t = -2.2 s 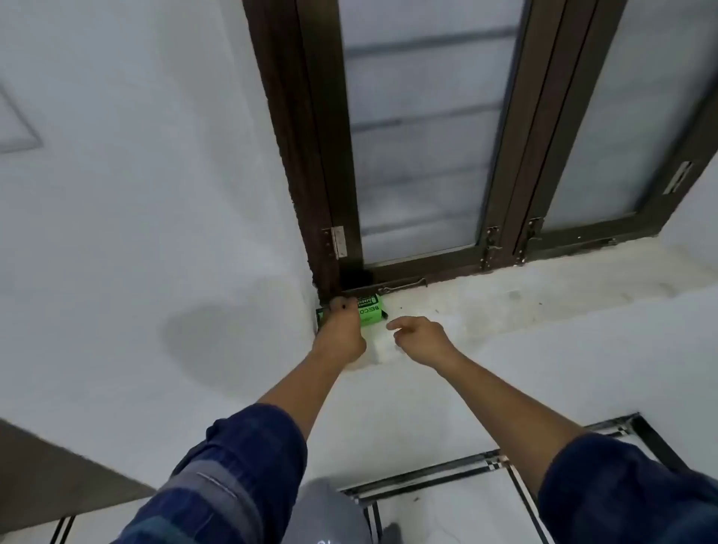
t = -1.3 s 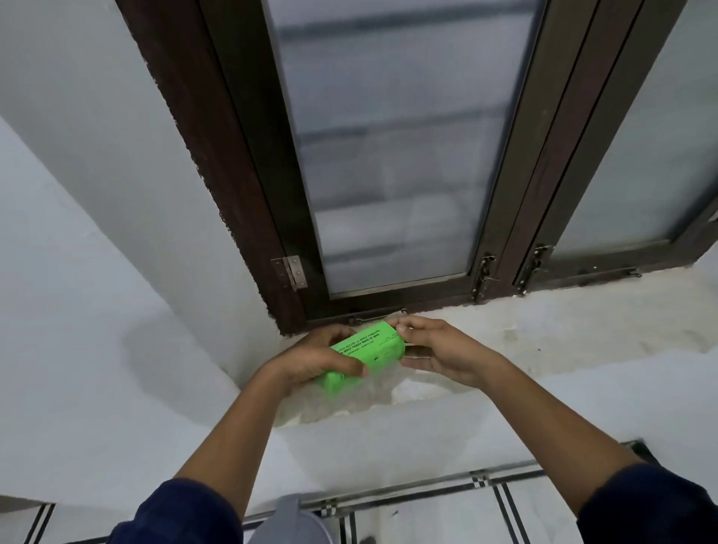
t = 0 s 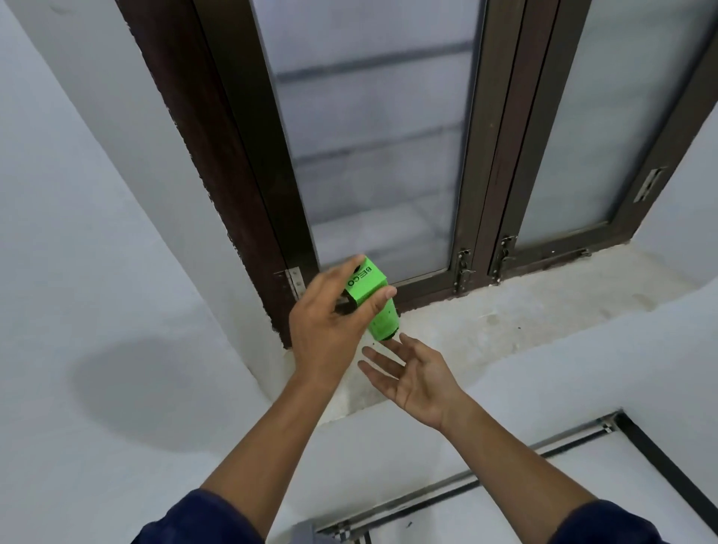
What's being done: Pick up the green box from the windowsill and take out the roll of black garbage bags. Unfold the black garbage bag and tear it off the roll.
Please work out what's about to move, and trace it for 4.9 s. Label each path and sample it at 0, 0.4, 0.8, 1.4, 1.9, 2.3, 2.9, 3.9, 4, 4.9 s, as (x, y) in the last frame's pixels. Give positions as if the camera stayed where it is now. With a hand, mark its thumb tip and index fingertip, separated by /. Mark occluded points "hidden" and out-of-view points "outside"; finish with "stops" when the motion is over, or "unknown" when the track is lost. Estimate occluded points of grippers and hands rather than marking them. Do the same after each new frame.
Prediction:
green cardboard box: (371, 298) (386, 294) (355, 294) (371, 355) stops
roll of black garbage bags: hidden (396, 335) (415, 324) (403, 326) (380, 345) (369, 355) (357, 364) (357, 356) stops
single black garbage bag: hidden hidden hidden hidden (405, 335) (410, 342) (408, 345) (410, 349) stops
left hand: (389, 293)/(362, 261) (370, 276)/(349, 265) (313, 277)/(300, 285) (395, 314)/(388, 317) (372, 335)/(378, 334) (389, 333)/(379, 336) (377, 354)/(370, 344) (370, 347)/(371, 344) (383, 345)/(372, 342) (368, 341)/(370, 341)
right hand: (396, 335)/(373, 341) (401, 320)/(383, 326) (439, 322)/(437, 326) (421, 336)/(421, 332) (419, 339)/(409, 340) (414, 334)/(411, 333) (397, 348)/(419, 334) (417, 344)/(412, 343) (425, 345)/(417, 330) (422, 346)/(398, 344)

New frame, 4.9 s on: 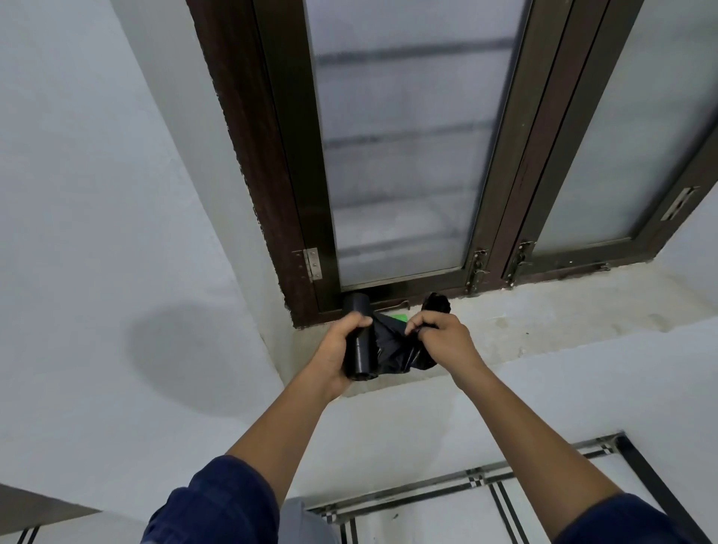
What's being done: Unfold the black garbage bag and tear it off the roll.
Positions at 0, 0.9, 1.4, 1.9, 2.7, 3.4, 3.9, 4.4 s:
roll of black garbage bags: (360, 337) (350, 340) (351, 351) (349, 349) (352, 347) (360, 348) (370, 352) (368, 355)
single black garbage bag: (412, 340) (416, 344) (415, 356) (415, 365) (422, 354) (425, 362) stops
left hand: (376, 326)/(377, 328) (359, 330)/(364, 328) (368, 342)/(368, 335) (366, 332)/(368, 333) (378, 343)/(368, 334) (392, 342)/(375, 330) (394, 351)/(380, 338) (396, 351)/(382, 333)
right hand: (428, 338)/(404, 333) (451, 337)/(429, 323) (416, 338)/(420, 329) (408, 330)/(426, 339) (451, 341)/(426, 327) (391, 353)/(408, 337) (406, 346)/(406, 342) (419, 345)/(410, 346)

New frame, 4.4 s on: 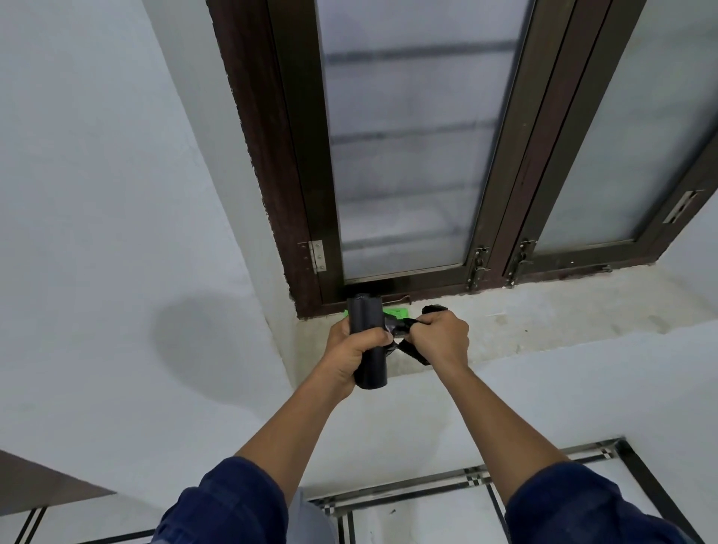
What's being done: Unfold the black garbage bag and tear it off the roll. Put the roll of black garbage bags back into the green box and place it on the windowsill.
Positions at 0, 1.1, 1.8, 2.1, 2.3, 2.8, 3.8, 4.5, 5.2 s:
green cardboard box: (378, 319) (378, 319) (378, 319) (378, 319) (378, 319) (370, 308) (358, 292) (382, 313) (388, 314)
roll of black garbage bags: (368, 342) (365, 334) (377, 324) (387, 321) (398, 320) (412, 323) (426, 294) (430, 305) hidden
single black garbage bag: (418, 335) (470, 314) (467, 303) (513, 299) stops
left hand: (395, 339)/(382, 322) (389, 334)/(391, 320) (395, 317)/(389, 319) (403, 312)/(402, 316) (408, 303)/(409, 307) (406, 297)/(404, 300) (362, 316)/(357, 284) (376, 331)/(391, 300) (394, 346)/(394, 300)
right hand: (418, 336)/(409, 336) (473, 332)/(467, 319) (469, 323)/(478, 300) (447, 310)/(439, 300) (408, 290)/(393, 300) (400, 316)/(399, 313) (418, 298)/(424, 272) (446, 322)/(415, 296) (411, 300)/(414, 293)

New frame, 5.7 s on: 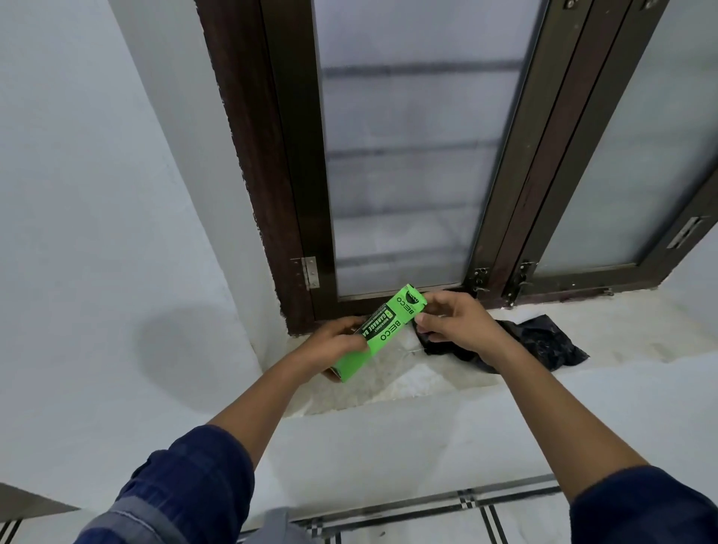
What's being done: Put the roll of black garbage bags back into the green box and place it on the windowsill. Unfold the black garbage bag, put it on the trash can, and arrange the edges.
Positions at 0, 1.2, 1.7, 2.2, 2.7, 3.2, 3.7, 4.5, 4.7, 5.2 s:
green cardboard box: (375, 333) (323, 343) (323, 350) stops
single black garbage bag: (519, 343) (519, 343) (519, 343) (563, 327) (533, 443) hidden hidden hidden hidden hidden
left hand: (367, 345)/(375, 321) (308, 346)/(312, 322) (397, 354)/(404, 344) (434, 329)/(442, 332) (377, 318)/(382, 306) outside outside outside outside outside
right hand: (419, 317)/(412, 304) (349, 345)/(350, 336) (448, 340)/(436, 333) (499, 357)/(491, 360) (481, 385)/(485, 393) (385, 524)/(382, 503) outside outside outside outside

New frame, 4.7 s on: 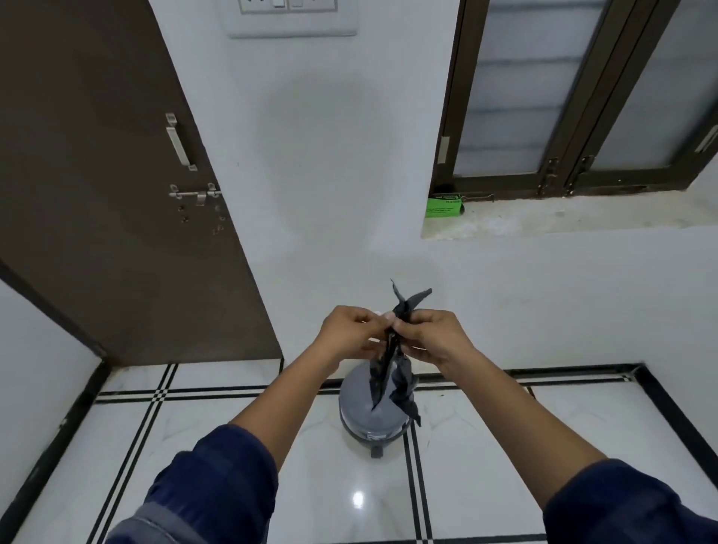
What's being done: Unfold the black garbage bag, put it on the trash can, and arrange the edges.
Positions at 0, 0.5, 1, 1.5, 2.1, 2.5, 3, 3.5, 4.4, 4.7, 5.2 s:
single black garbage bag: (395, 353) (364, 356) (382, 345) (399, 363) (407, 339) (400, 349) (399, 293) (395, 327) (400, 365) (392, 302) (394, 384)
left hand: (392, 314)/(387, 327) (364, 328)/(367, 328) (350, 307)/(363, 321) (351, 336)/(374, 294) (361, 330)/(351, 341) (341, 309)/(349, 292) (328, 306)/(326, 291) (325, 320)/(317, 304) (320, 358)/(337, 345) (321, 337)/(320, 302) (322, 366)/(324, 358)
right hand: (392, 322)/(391, 323) (384, 323)/(384, 326) (434, 313)/(420, 312) (410, 321)/(416, 329) (453, 325)/(445, 325) (478, 353)/(457, 350) (452, 330)/(458, 296) (460, 335)/(470, 295) (462, 362)/(463, 336) (480, 348)/(472, 304) (451, 366)/(449, 345)

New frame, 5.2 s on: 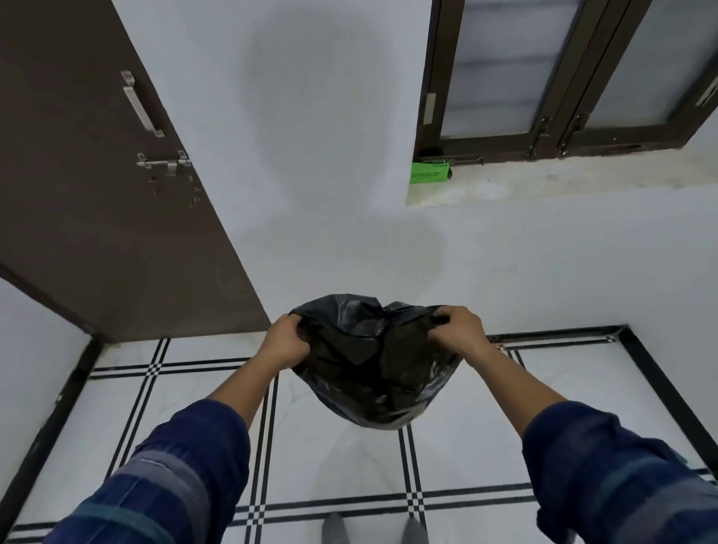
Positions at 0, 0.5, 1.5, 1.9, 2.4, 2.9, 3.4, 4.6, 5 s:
single black garbage bag: (376, 357) (321, 350) (355, 369) (365, 346) (366, 340) (364, 367) (366, 356) (363, 366) (363, 367)
left hand: (303, 342)/(307, 334) (248, 337)/(249, 327) (296, 362)/(303, 349) (320, 334)/(313, 311) (328, 347)/(323, 321) (336, 367)/(328, 342) (335, 345)/(340, 341) (340, 388)/(336, 386) (332, 402)/(330, 397)
right hand: (434, 337)/(433, 316) (386, 324)/(383, 314) (407, 343)/(407, 332) (407, 336)/(417, 316) (406, 339)/(418, 317) (396, 354)/(401, 350) (400, 346)/(393, 342) (399, 390)/(394, 382) (395, 385)/(394, 384)

